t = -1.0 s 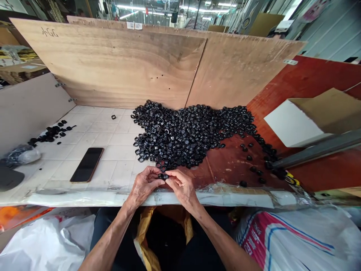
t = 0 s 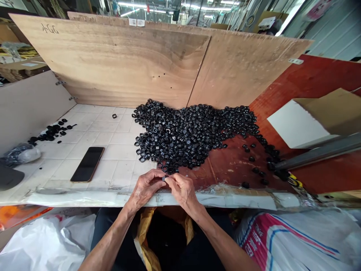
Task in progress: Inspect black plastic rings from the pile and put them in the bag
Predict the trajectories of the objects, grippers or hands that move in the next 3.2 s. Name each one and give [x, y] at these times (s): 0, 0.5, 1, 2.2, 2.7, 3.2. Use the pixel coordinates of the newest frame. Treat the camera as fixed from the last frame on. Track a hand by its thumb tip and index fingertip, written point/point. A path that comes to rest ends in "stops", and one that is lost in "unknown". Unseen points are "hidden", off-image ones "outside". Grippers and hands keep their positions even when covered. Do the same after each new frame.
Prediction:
black plastic ring: [164, 178] [165, 178] [167, 201] hidden hidden hidden
black plastic ring: hidden hidden hidden hidden [186, 168] [178, 171]
left hand: [165, 183]/[165, 177] [165, 183]/[165, 178] [168, 203]/[169, 201] [159, 178]/[161, 170] [163, 182]/[166, 174] [161, 178]/[161, 173]
right hand: [168, 178]/[167, 183] [169, 182]/[168, 184] [170, 197]/[173, 200] [192, 175]/[194, 171] [187, 171]/[184, 165] [176, 174]/[177, 169]

